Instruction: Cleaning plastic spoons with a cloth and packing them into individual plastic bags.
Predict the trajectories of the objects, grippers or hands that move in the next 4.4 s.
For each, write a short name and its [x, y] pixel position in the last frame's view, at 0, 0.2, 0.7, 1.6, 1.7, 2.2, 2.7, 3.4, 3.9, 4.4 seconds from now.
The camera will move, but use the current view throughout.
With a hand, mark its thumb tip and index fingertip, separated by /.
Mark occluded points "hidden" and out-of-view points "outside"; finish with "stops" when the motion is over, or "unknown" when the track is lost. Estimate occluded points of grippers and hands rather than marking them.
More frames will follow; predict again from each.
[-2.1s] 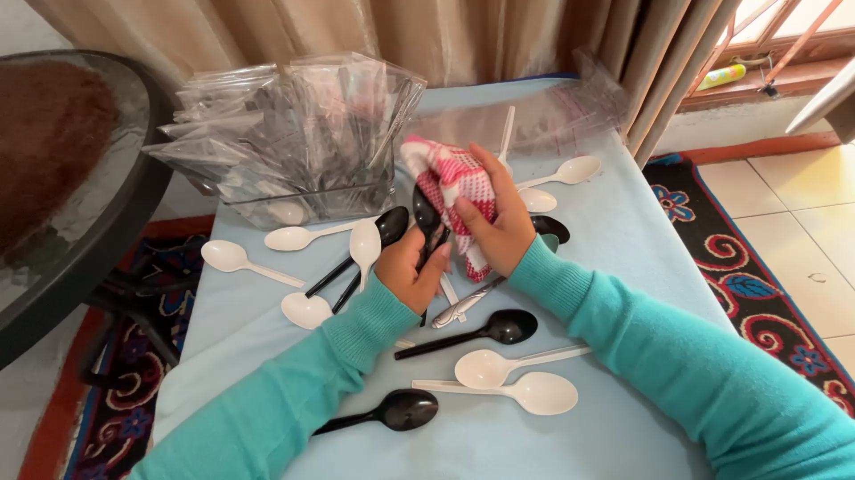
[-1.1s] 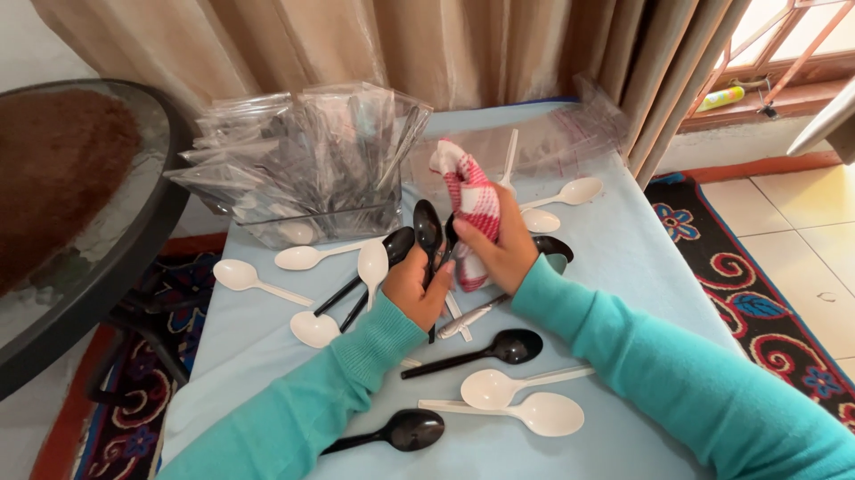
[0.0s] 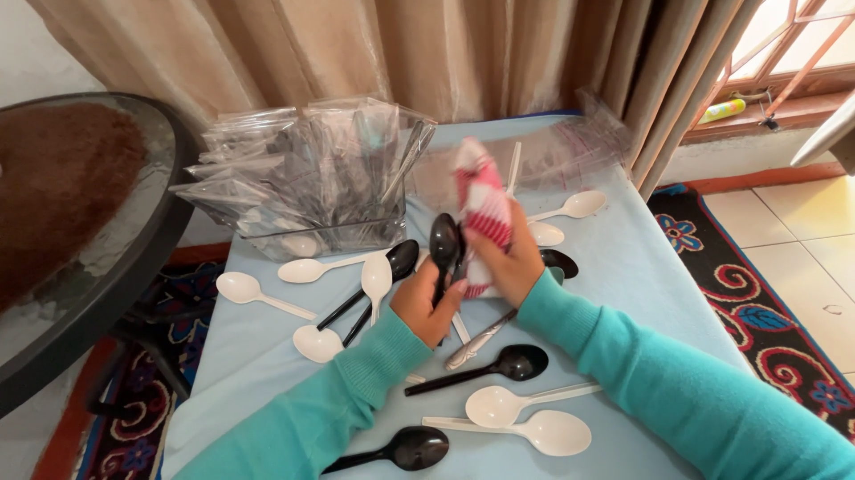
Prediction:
red and white checkered cloth: [484, 207] [481, 203] [483, 208] [464, 223] [481, 207] [502, 195] [478, 207] [474, 220] [473, 211] [475, 206]
left hand: [464, 284]/[454, 286] [457, 277]/[455, 283] [450, 278]/[455, 282] [448, 273]/[447, 268] [450, 270]/[446, 266] [450, 263]/[451, 281] [450, 269]/[454, 286] [452, 270]/[451, 284] [446, 270]/[451, 269] [447, 275]/[454, 255]
right hand: [470, 231]/[484, 199] [470, 233]/[487, 194] [469, 231]/[494, 186] [464, 247]/[478, 192] [477, 229]/[487, 194] [489, 217]/[507, 184] [468, 223]/[491, 185] [464, 234]/[472, 236] [466, 227]/[477, 213] [465, 230]/[482, 208]

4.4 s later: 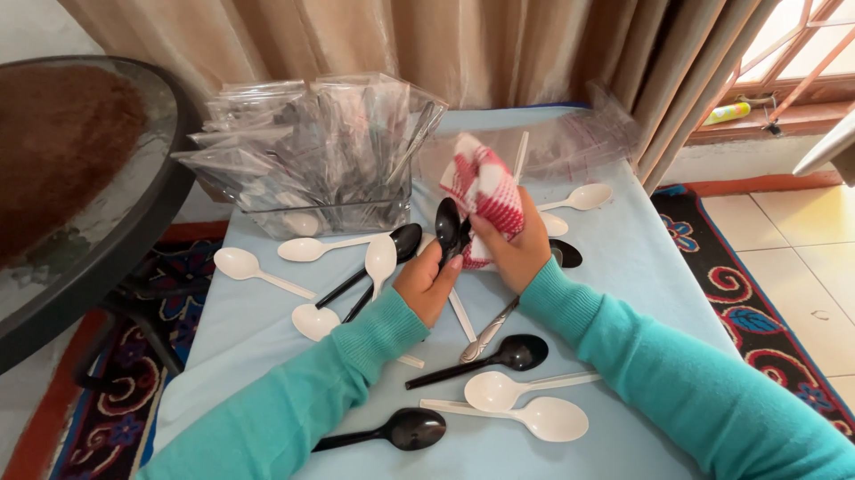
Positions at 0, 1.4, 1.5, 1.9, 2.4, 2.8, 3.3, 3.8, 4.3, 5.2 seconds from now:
red and white checkered cloth: [484, 192] [491, 187] [479, 190] [425, 257] [479, 193] [476, 194] [444, 219] [458, 230] [467, 231] [494, 173]
pair of black plastic spoons: [450, 236] [451, 243] [448, 240] [452, 300] [457, 248] [459, 254] [468, 252] [479, 253] [481, 262] [432, 229]
left hand: [451, 261]/[459, 242] [460, 274]/[460, 255] [462, 272]/[462, 252] [462, 278]/[464, 261] [459, 280]/[466, 275] [464, 282]/[469, 277] [473, 269]/[471, 291] [477, 277]/[484, 291] [474, 283]/[478, 302] [418, 228]/[447, 239]
right hand: [472, 215]/[491, 194] [484, 209]/[497, 183] [474, 220]/[487, 190] [434, 288]/[427, 244] [475, 224]/[489, 191] [474, 219]/[483, 200] [509, 199]/[474, 204] [501, 234]/[475, 242] [477, 250]/[472, 234] [488, 219]/[487, 179]

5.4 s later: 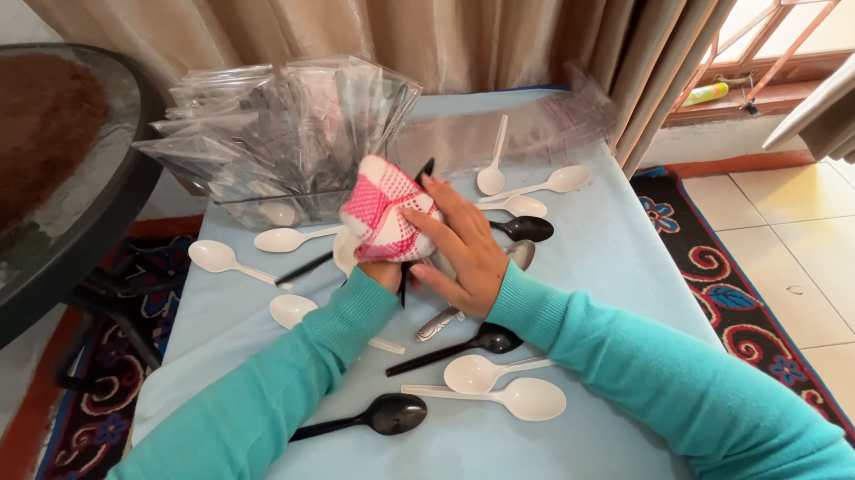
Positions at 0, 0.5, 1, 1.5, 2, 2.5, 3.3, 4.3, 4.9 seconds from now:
red and white checkered cloth: [389, 212] [439, 171] [432, 189] [414, 202] [416, 196] [479, 152] [475, 165] [447, 221] [452, 211]
pair of black plastic spoons: [406, 264] [421, 235] [425, 248] [416, 247] [420, 240] [435, 224] [435, 228] [413, 208] [362, 209]
left hand: [408, 229]/[428, 236] [433, 247]/[430, 242] [435, 253]/[434, 241] [431, 251]/[430, 225] [430, 251]/[431, 231] [429, 250]/[434, 246] [433, 253]/[427, 248] [409, 228]/[414, 216] [381, 215]/[375, 197]
right hand: [410, 267]/[402, 212] [448, 202]/[458, 163] [436, 231]/[445, 177] [429, 238]/[425, 194] [434, 229]/[431, 188] [472, 182]/[489, 154] [472, 186]/[480, 171] [440, 226]/[447, 207] [506, 182]/[471, 192]

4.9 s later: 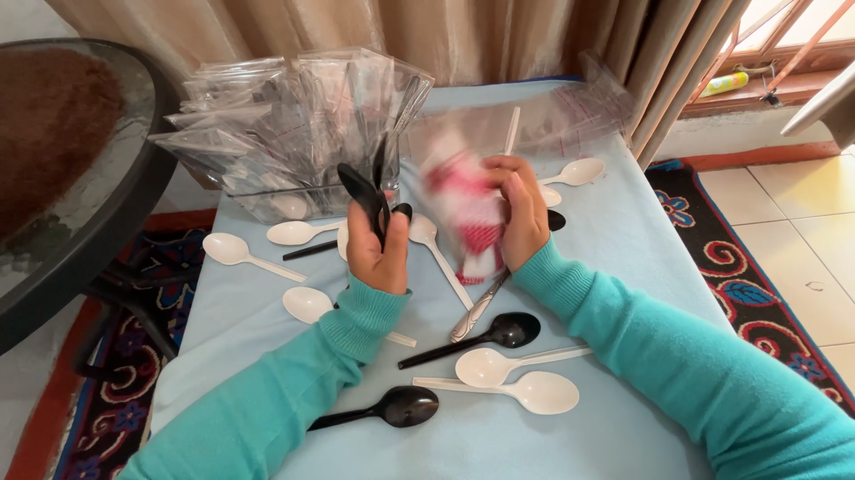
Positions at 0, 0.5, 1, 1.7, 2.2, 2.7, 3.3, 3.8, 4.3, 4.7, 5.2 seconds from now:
red and white checkered cloth: [465, 204] [437, 242] stops
pair of black plastic spoons: [374, 203] [394, 215] [391, 209] [392, 211] [393, 210] [393, 210] [394, 209] [396, 209] [399, 216] [445, 216] [462, 207]
clear plastic bag: hidden hidden hidden [562, 128] [552, 124] [557, 126] [568, 119] [581, 103] [449, 226] [458, 252] [459, 257]
left hand: [393, 209]/[387, 191] [414, 228]/[423, 217] [410, 223]/[420, 217] [413, 224]/[422, 218] [413, 223]/[422, 217] [414, 224]/[423, 218] [414, 225]/[423, 217] [417, 223]/[428, 217] [412, 224]/[407, 183] [441, 248]/[434, 188] [461, 255]/[442, 189]
right hand: [520, 175]/[484, 185] [488, 174]/[490, 157] [524, 165]/[524, 143] [524, 169]/[539, 127] [550, 136]/[560, 136] [523, 150]/[541, 127] [552, 140]/[558, 143] [595, 105]/[591, 103] [424, 292]/[414, 287] [435, 265]/[453, 247] [447, 216]/[460, 193]

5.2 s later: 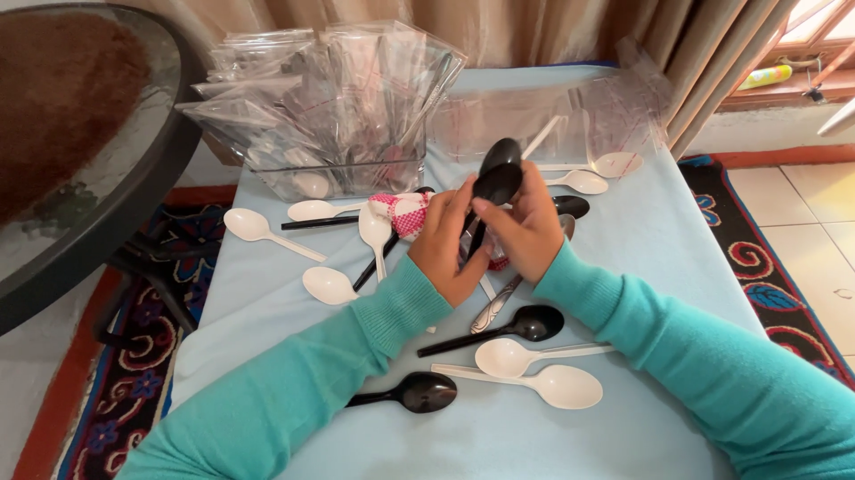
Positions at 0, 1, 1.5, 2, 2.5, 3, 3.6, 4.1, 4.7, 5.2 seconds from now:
pair of black plastic spoons: [490, 195] [513, 180] [574, 155] [514, 246] [514, 199] [621, 128] [518, 205] [494, 197] [498, 188] [492, 189]
clear plastic bag: [484, 247] [449, 206] [479, 159] [451, 199] [473, 256] [486, 244] [428, 175] [384, 154] [419, 159] [399, 165]
left hand: [485, 245]/[470, 175] [428, 225]/[399, 155] [391, 183]/[392, 150] [449, 198]/[397, 167] [473, 209]/[473, 201] [476, 211]/[469, 196] [419, 168]/[442, 165] [403, 161]/[413, 164] [424, 172]/[412, 149] [422, 157]/[401, 150]
right hand: [474, 204]/[489, 180] [480, 194]/[493, 200] [533, 144]/[547, 160] [480, 242]/[495, 213] [484, 208]/[499, 182] [595, 110]/[605, 106] [486, 202]/[499, 189] [485, 226]/[488, 202] [486, 201]/[484, 202] [483, 199]/[479, 205]

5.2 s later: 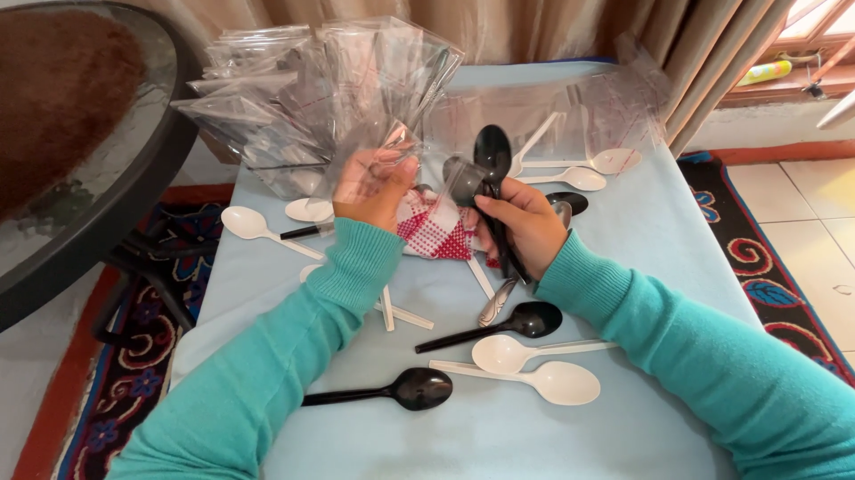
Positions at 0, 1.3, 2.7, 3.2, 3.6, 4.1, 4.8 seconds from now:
pair of black plastic spoons: [488, 187] [481, 201] [482, 205] [477, 199] [453, 197] [441, 194] [443, 194]
clear plastic bag: [394, 163] [409, 166] [389, 170] [418, 166] [402, 153] [390, 148] [401, 152]
left hand: [418, 155]/[396, 149] [411, 164]/[404, 141] [412, 161]/[400, 159] [453, 190]/[435, 167] [402, 153]/[399, 148] [393, 157]/[391, 152] [435, 176]/[417, 162]
right hand: [478, 197]/[474, 203] [469, 211]/[467, 212] [471, 213]/[467, 215] [466, 207]/[464, 216] [467, 207]/[458, 219] [460, 220]/[451, 197] [461, 218]/[479, 203]

